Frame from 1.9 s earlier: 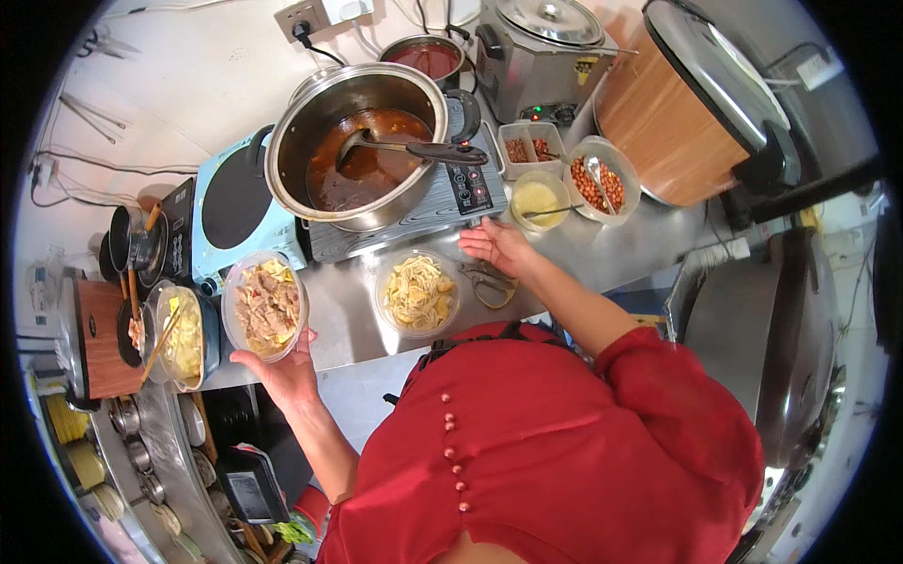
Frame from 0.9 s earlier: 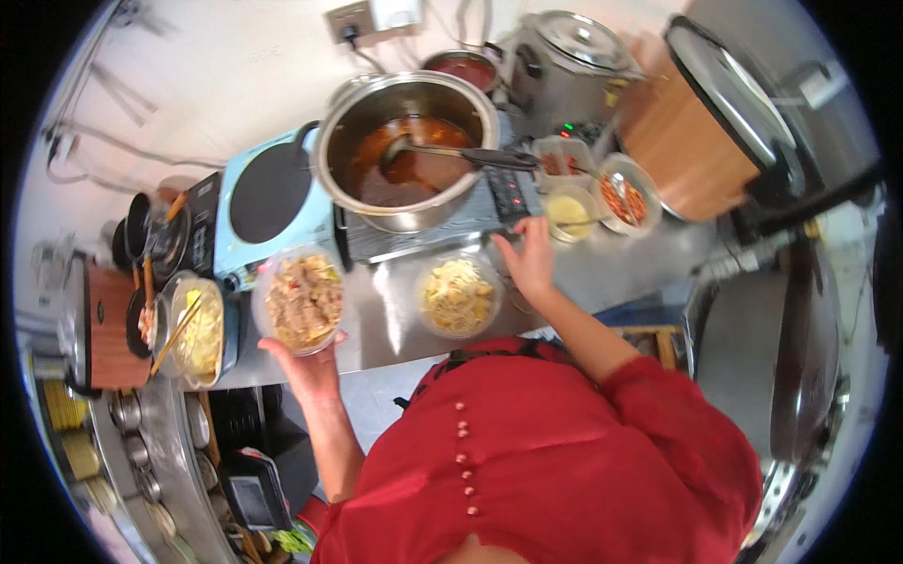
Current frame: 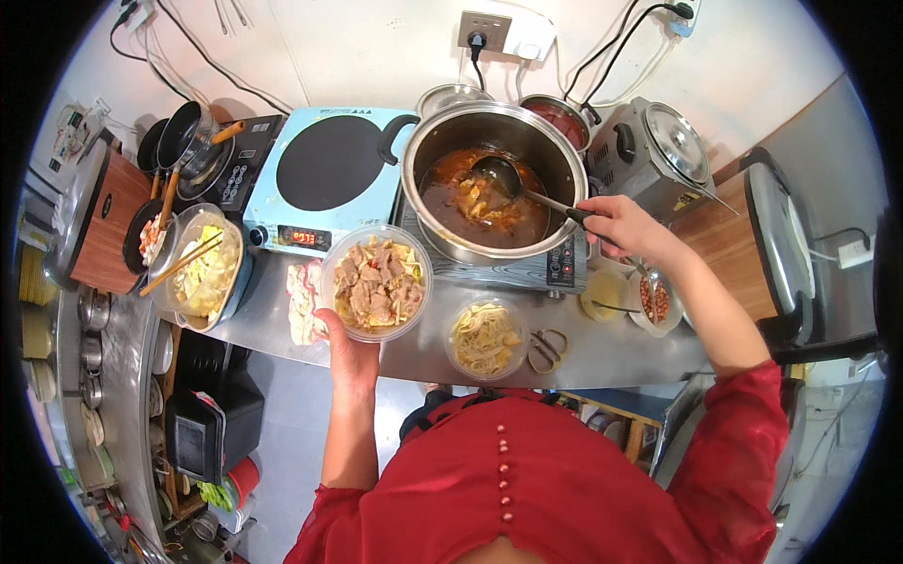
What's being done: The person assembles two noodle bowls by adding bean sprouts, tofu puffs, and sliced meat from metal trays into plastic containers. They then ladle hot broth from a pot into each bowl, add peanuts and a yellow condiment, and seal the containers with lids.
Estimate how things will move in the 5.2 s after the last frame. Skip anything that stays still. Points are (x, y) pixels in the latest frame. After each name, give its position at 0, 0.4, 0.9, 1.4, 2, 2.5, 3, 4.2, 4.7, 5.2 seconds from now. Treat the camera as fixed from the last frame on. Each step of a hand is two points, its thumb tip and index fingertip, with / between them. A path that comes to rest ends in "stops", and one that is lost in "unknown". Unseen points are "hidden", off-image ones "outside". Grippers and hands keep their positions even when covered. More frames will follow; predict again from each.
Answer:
clear plastic bowl of noodles topped with sliced meat: (377, 283) (376, 278) (380, 272) (385, 266) (371, 268) (370, 266) (369, 269) (372, 267) stops
metal ladle with black handle: (543, 200) (542, 198) (550, 206) (530, 215) (435, 241) (433, 242) (428, 282) (544, 203) (547, 197) (545, 208)
right hand: (587, 225)/(575, 211) (591, 221)/(575, 209) (594, 218)/(577, 219) (620, 227)/(590, 227) (558, 302)/(522, 253) (551, 315)/(519, 264) (542, 337)/(507, 286) (590, 218)/(575, 212) (593, 219)/(579, 211) (592, 220)/(575, 218)

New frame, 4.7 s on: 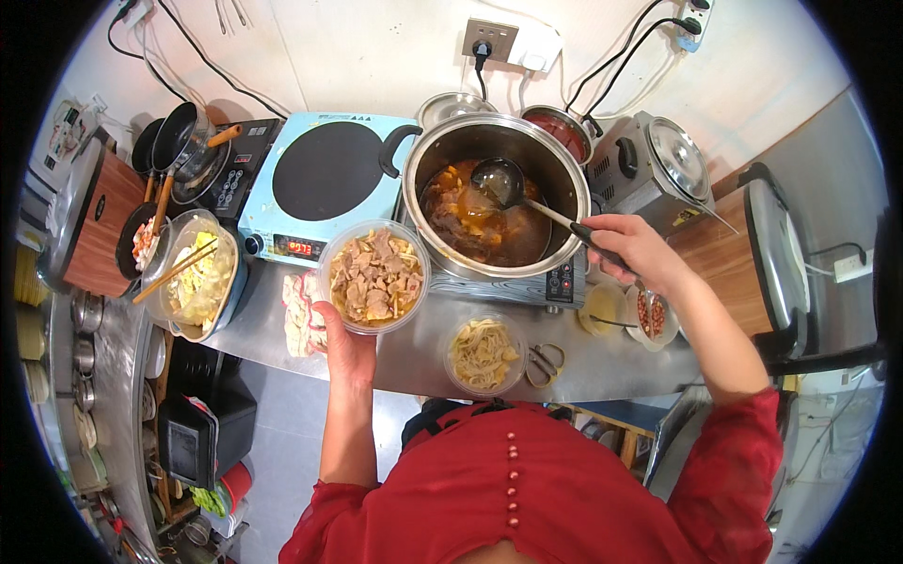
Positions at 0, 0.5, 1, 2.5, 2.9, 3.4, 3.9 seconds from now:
clear plastic bowl of noodles topped with sliced meat: (372, 279) (372, 276) (373, 274) (347, 271) (346, 272) (351, 275) (373, 278)
metal ladle with black handle: (550, 214) (548, 225) (554, 219) (454, 236) (533, 233) (538, 216) (491, 248)
right hand: (596, 237)/(581, 228) (594, 238)/(577, 235) (620, 242)/(598, 233) (571, 257)/(534, 245) (599, 271)/(583, 245) (582, 232)/(567, 226) (597, 269)/(561, 259)

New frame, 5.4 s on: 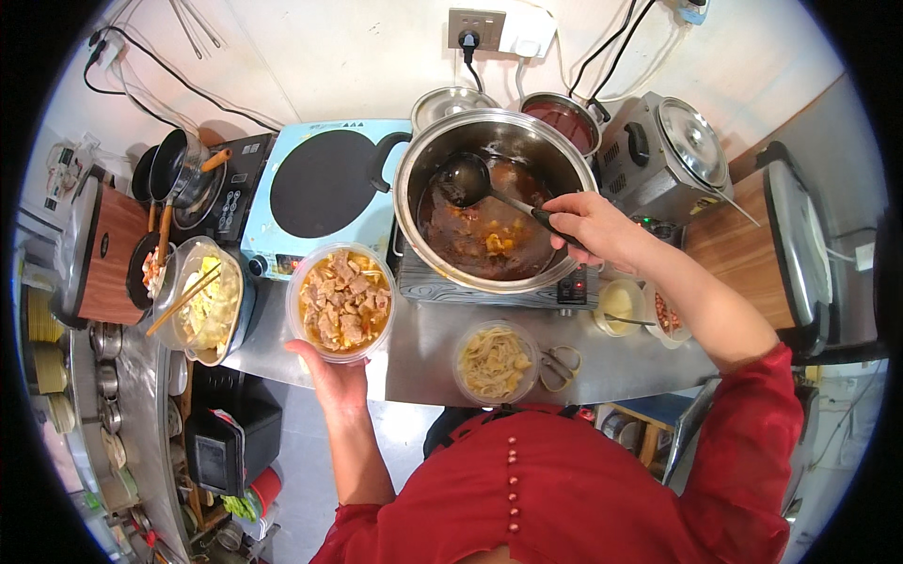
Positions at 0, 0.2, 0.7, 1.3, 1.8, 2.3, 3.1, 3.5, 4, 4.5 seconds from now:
clear plastic bowl of noodles topped with sliced meat: (341, 302) (345, 305) (383, 300) (382, 309) (383, 313) (391, 321) (364, 301) (353, 297) (342, 300) (342, 296)
metal ladle with black handle: (519, 206) (506, 223) (542, 256) (455, 296) (524, 245) (493, 341) (576, 250) (571, 228) (598, 149) (596, 138)
left hand: (283, 344)/(315, 304) (287, 348)/(317, 304) (319, 337)/(351, 294) (322, 342)/(351, 297) (319, 348)/(353, 300) (322, 348)/(357, 301) (300, 337)/(333, 295) (290, 338)/(327, 297) (284, 345)/(316, 302) (281, 342)/(315, 300)
right hand: (553, 222)/(544, 212) (553, 231)/(538, 227) (640, 285)/(608, 272) (554, 362)/(527, 312) (620, 332)/(604, 281) (611, 380)/(576, 343) (638, 294)/(607, 273) (625, 291)/(617, 249) (621, 181)/(619, 170) (616, 167)/(615, 163)

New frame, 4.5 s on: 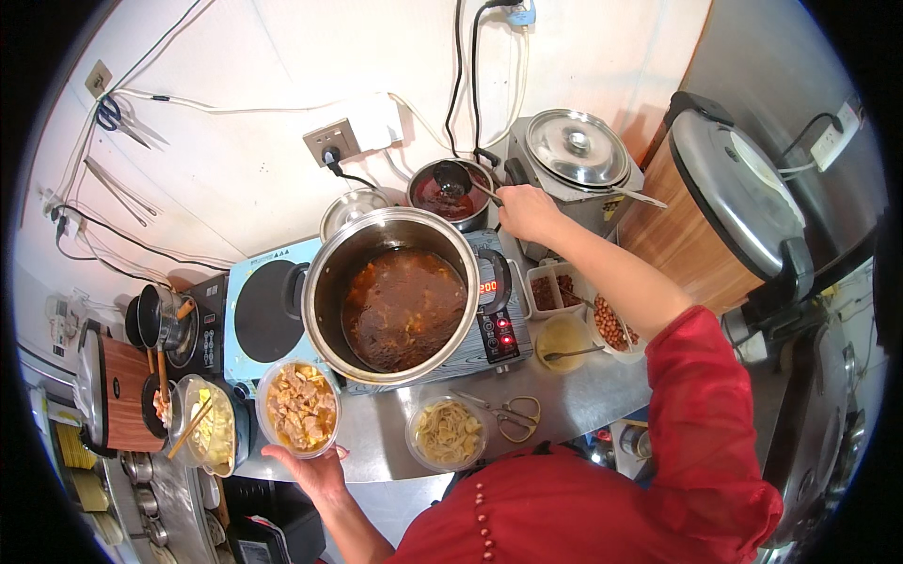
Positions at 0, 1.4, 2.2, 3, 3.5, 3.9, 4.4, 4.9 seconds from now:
clear plastic bowl of noodles topped with sliced meat: (299, 406) (320, 409) (320, 414) (442, 432) (448, 422) (453, 415) (459, 412) (498, 395)
metal ladle with black handle: (483, 190) (347, 405) (428, 311) (442, 292) stops
small plain metal spoon: (571, 352) (571, 352) (571, 352) (567, 349) (561, 347) (558, 350) (559, 350) (567, 392)
left hand: (257, 450)/(282, 412) (281, 445)/(300, 402) (277, 451)/(298, 408) (372, 450)/(422, 418) unknown
right hand: (507, 211)/(508, 207) (417, 412)/(399, 395) (482, 324)/(471, 310) (589, 350)/(586, 339) (576, 352)/(576, 349) (582, 351)/(578, 355) (589, 346)/(587, 363) (592, 398)/(589, 390)

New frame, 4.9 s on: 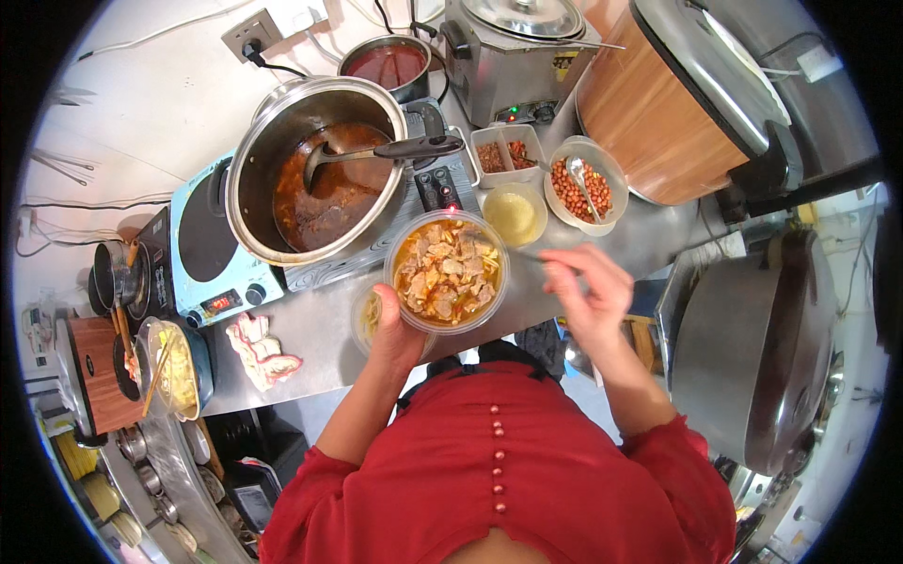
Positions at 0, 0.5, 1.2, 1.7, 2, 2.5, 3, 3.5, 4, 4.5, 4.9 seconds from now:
clear plastic bowl of noodles topped with sliced meat: (447, 272) (449, 267) (450, 261) (460, 245) (472, 227) (485, 212) (479, 215) (473, 219) (471, 224) (443, 250) (454, 239)
small plain metal spoon: (522, 255) (534, 217) stops
small metal spoon with decorated handle: (529, 159) (529, 159) (527, 152) (543, 143) (551, 138) (539, 165) (529, 159) (523, 166) (529, 152) (504, 159) (508, 163)
right hand: (554, 264)/(549, 254) (557, 190)/(567, 172) (522, 143)/(526, 141) (560, 128)/(551, 138) (582, 121)/(570, 130) (569, 142)/(555, 154) (559, 138)/(547, 149) (551, 142)/(541, 154) (571, 127)/(555, 136) (507, 156)/(507, 153) (523, 141)/(519, 150)

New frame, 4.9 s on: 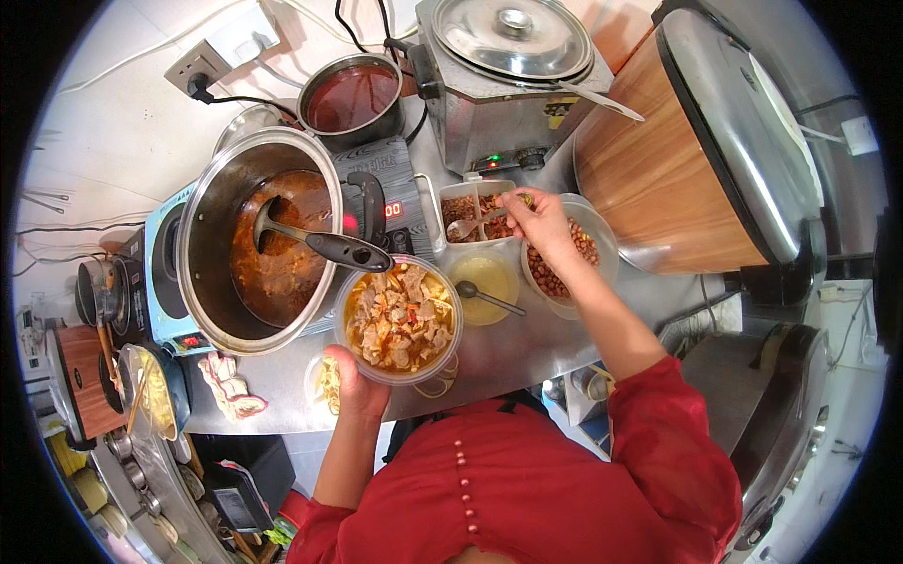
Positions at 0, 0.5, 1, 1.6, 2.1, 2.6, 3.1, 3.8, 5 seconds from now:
clear plastic bowl of noodles topped with sliced meat: (412, 311) (426, 299) (406, 337) (344, 399) (329, 401) (360, 379) (381, 381) (234, 429) (267, 370)
metal ladle with black handle: (308, 237) (308, 237) (308, 237) (308, 237) (308, 237) (308, 237) (308, 237) (308, 237) (274, 198)
small metal spoon with decorated handle: (484, 219) (472, 268) (472, 230) (487, 230) (487, 230) (487, 230) (487, 230) hidden hidden
round stainless steel lid: (512, 34) (512, 34) (512, 34) (501, 28) outside (584, 360) (603, 336) stops
right hand: (503, 195)/(498, 204) (510, 266)/(498, 256) (474, 264)/(468, 235) (506, 35)/(512, 24) outside (587, 369)/(590, 356) (587, 313)/(592, 302) (524, 162)/(557, 165) (341, 235)/(321, 196)

